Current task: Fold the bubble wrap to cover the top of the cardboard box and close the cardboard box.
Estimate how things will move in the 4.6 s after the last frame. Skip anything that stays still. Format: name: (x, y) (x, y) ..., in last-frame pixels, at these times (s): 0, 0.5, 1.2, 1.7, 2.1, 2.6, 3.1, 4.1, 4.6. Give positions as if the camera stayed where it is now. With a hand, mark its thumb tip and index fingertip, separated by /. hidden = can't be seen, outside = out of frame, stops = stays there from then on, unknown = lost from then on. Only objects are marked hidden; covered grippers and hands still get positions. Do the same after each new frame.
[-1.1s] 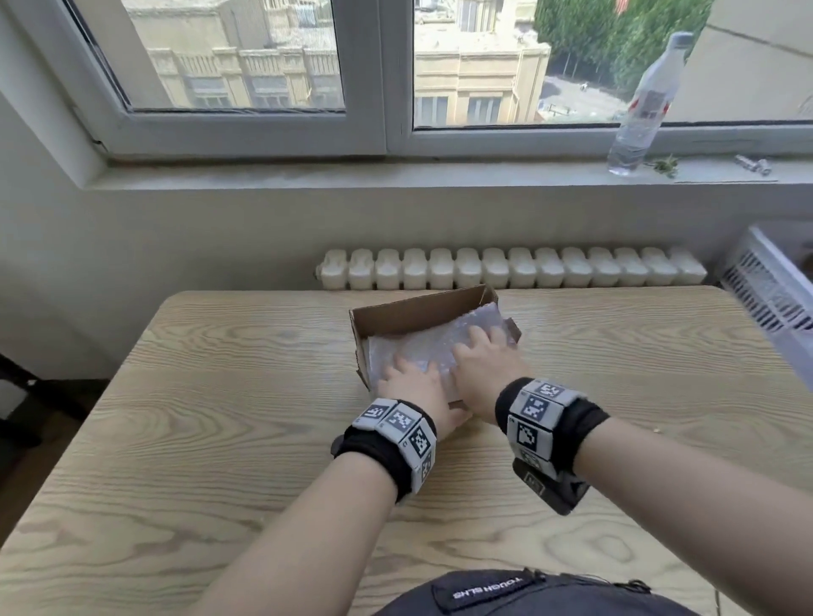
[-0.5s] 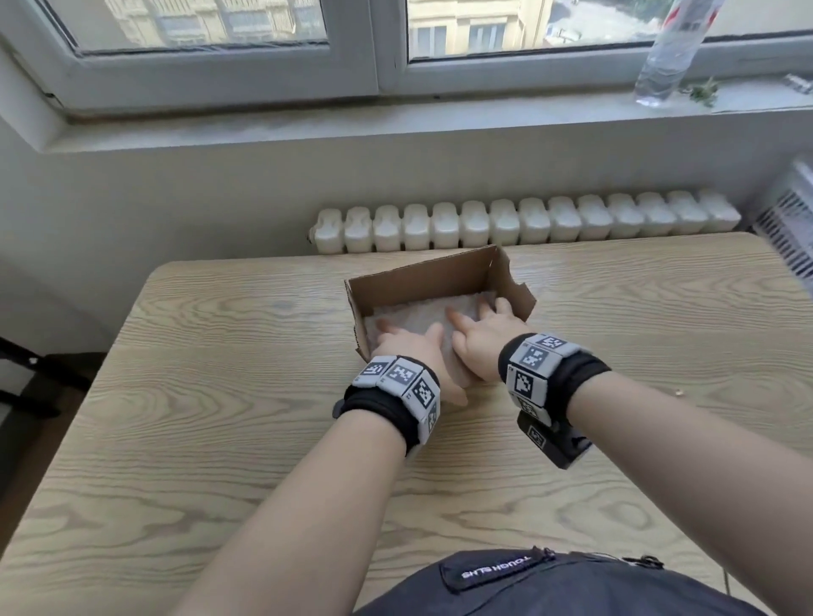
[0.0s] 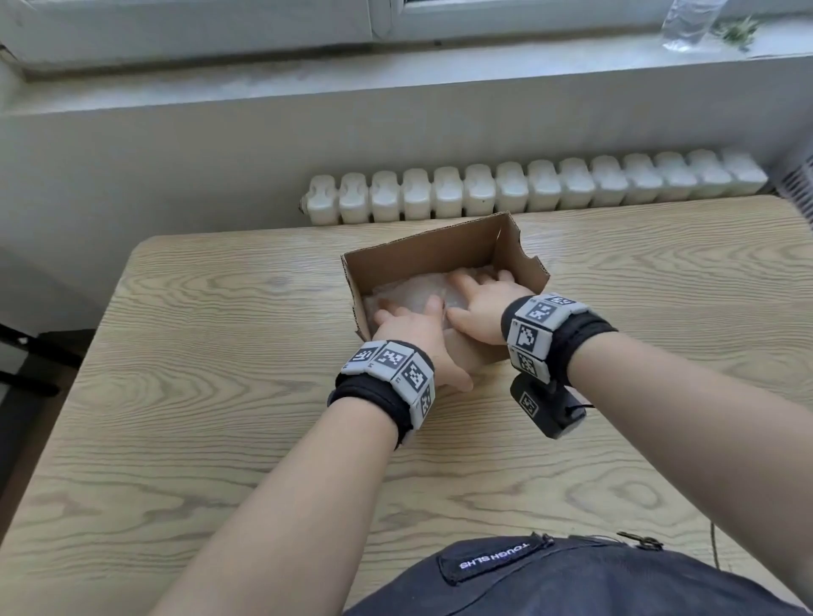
left hand: (474, 386)/(434, 310) (475, 387)/(432, 309) (475, 402)/(433, 288) (469, 383)/(420, 301) (468, 395)/(422, 313) (418, 351)/(376, 293) (466, 370)/(410, 296) (433, 363)/(406, 297) (431, 354)/(408, 301)
right hand: (449, 309)/(455, 282) (447, 307)/(448, 267) (450, 318)/(448, 280) (444, 311)/(451, 278) (451, 313)/(451, 277) (451, 316)/(449, 267) (431, 312)/(441, 276) (479, 300)/(489, 238) (452, 357)/(487, 292)

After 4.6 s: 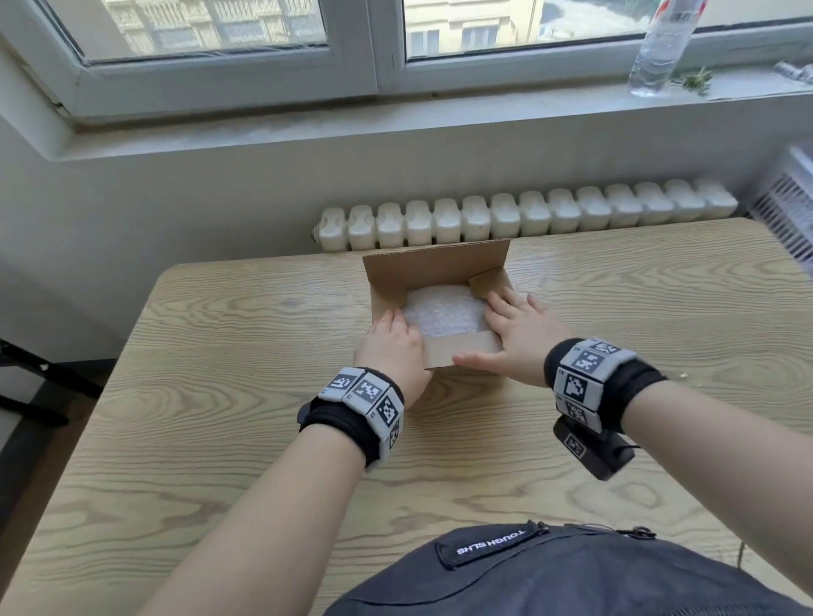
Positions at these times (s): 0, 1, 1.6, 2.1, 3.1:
small brown cardboard box: (442, 311) (440, 310) (445, 316) (442, 312) (441, 262)
left hand: (435, 359)/(412, 312) (432, 337)/(415, 329) (422, 332)/(415, 314) (431, 331)/(419, 290) (433, 283)/(420, 244)
right hand: (454, 357)/(484, 302) (491, 312)/(482, 307) (468, 318)/(466, 299) (447, 332)/(458, 290) (444, 284)/(459, 239)

